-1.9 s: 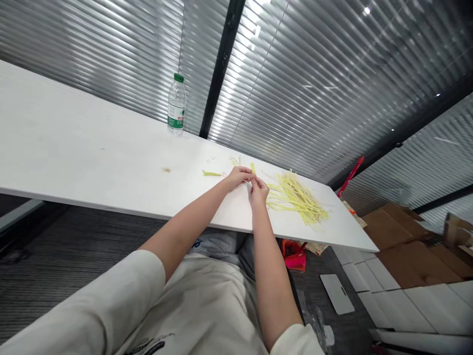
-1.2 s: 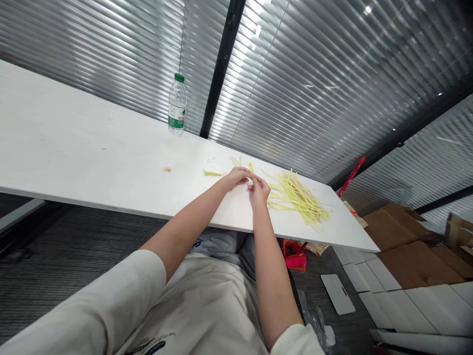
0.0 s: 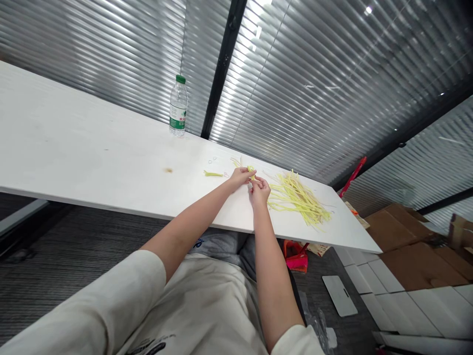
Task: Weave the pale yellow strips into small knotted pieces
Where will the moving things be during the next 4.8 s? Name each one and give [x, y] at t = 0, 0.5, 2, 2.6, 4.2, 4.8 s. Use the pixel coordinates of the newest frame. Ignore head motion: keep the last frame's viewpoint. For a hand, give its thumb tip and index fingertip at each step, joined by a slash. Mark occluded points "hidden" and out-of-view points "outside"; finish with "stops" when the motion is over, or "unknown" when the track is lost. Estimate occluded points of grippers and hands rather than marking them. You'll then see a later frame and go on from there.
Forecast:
yellow strip: [251, 173] [251, 175] [251, 176] [256, 175] hidden [256, 183]
long cream-colored strip: [234, 162] [234, 162] [234, 162] [234, 162] [249, 134] [244, 182]
left hand: [258, 172]/[253, 174] [257, 171]/[254, 173] [252, 163]/[255, 170] [235, 174]/[237, 174] [251, 121]/[253, 124] [253, 177]/[254, 178]

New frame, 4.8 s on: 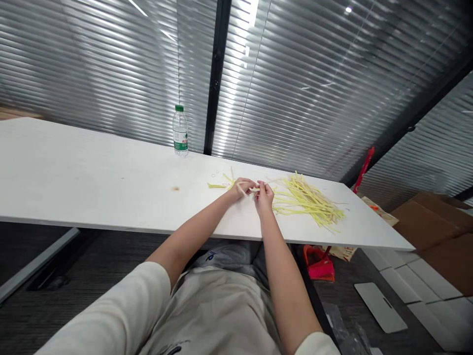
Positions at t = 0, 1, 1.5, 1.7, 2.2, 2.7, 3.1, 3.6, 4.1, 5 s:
long cream-colored strip: [248, 190] [250, 190] [248, 189] [246, 186] [243, 183] [241, 182] [241, 184] [241, 183] [245, 183] [253, 190]
left hand: [256, 184]/[257, 185] [253, 174]/[255, 176] [253, 174]/[255, 176] [248, 171]/[249, 173] [240, 167]/[242, 169] [240, 167]/[242, 168] [240, 166]/[241, 168] [238, 166]/[240, 168] [243, 167]/[243, 169] [257, 183]/[257, 185]
right hand: [262, 182]/[259, 183] [254, 184]/[250, 184] [250, 186]/[246, 190] [249, 186]/[247, 185] [245, 189]/[246, 183] [245, 190]/[242, 188] [247, 191]/[242, 188] [246, 190]/[242, 191] [252, 186]/[250, 185] [258, 183]/[260, 184]

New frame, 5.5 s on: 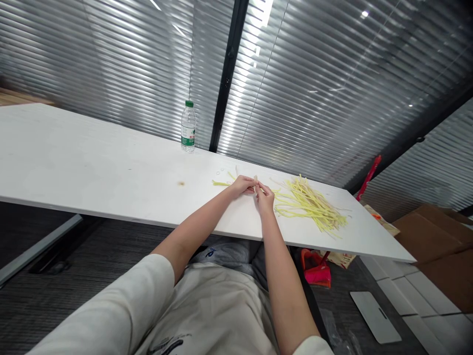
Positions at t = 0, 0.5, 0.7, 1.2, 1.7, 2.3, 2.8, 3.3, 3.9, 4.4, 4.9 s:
short cream strip scrap: hidden hidden hidden hidden hidden hidden hidden [240, 165] [228, 162] [220, 178] [220, 178]
left hand: [261, 183]/[260, 186] [260, 183]/[258, 186] [259, 183]/[258, 185] [260, 180]/[256, 182] [260, 180]/[255, 182] [262, 183]/[257, 183] [263, 185]/[262, 186] [247, 166]/[248, 167] [233, 162]/[234, 161] [237, 163]/[240, 163] [257, 177]/[256, 176]
right hand: [258, 185]/[257, 182] [257, 186]/[258, 182] [258, 186]/[257, 184] [255, 186]/[256, 183] [253, 187]/[253, 185] [256, 186]/[254, 185] [258, 185]/[258, 183] [255, 190]/[256, 187] [257, 192]/[253, 192] [259, 188]/[258, 187] [263, 185]/[262, 185]

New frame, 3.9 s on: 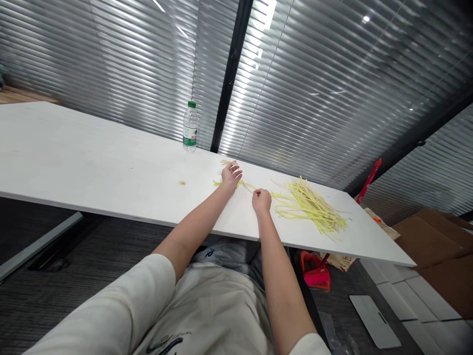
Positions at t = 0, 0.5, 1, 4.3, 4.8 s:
short cream strip scrap: [229, 163] [221, 179] stops
left hand: [234, 163]/[235, 162] [238, 164]/[241, 164] [258, 178]/[257, 177] [235, 164]/[236, 167] [238, 160]/[239, 166]
right hand: [257, 193]/[254, 193] [260, 189]/[259, 188] [263, 186]/[263, 186] unknown

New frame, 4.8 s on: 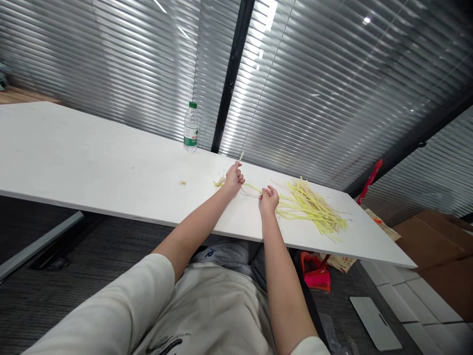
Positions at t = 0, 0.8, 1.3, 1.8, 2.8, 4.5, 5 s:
long cream-colored strip: [248, 194] [246, 198] [246, 199] [245, 200] [245, 200] [250, 207] [251, 208]
left hand: [238, 160]/[240, 166] [250, 172]/[248, 174] [251, 175]/[248, 176] [251, 175]/[249, 175] [252, 175]/[249, 176] [262, 189]/[258, 191] [263, 193]/[262, 189]

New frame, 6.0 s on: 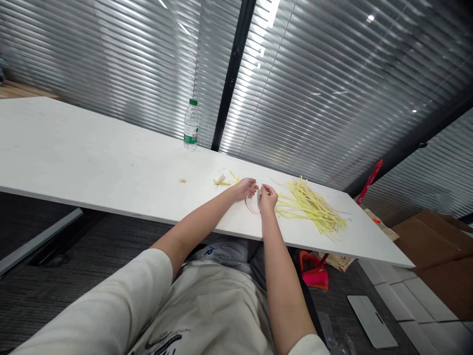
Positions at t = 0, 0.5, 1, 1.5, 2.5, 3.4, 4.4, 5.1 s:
long cream-colored strip: [251, 207] [250, 207] [250, 207] [252, 207] [254, 206] [253, 201] [252, 186] [252, 184]
left hand: [257, 182]/[256, 184] [258, 184]/[257, 184] [261, 184]/[259, 185] [260, 184]/[258, 184] [262, 185]/[258, 184] [259, 181]/[256, 181] [252, 172]/[250, 174] [252, 170]/[252, 172]

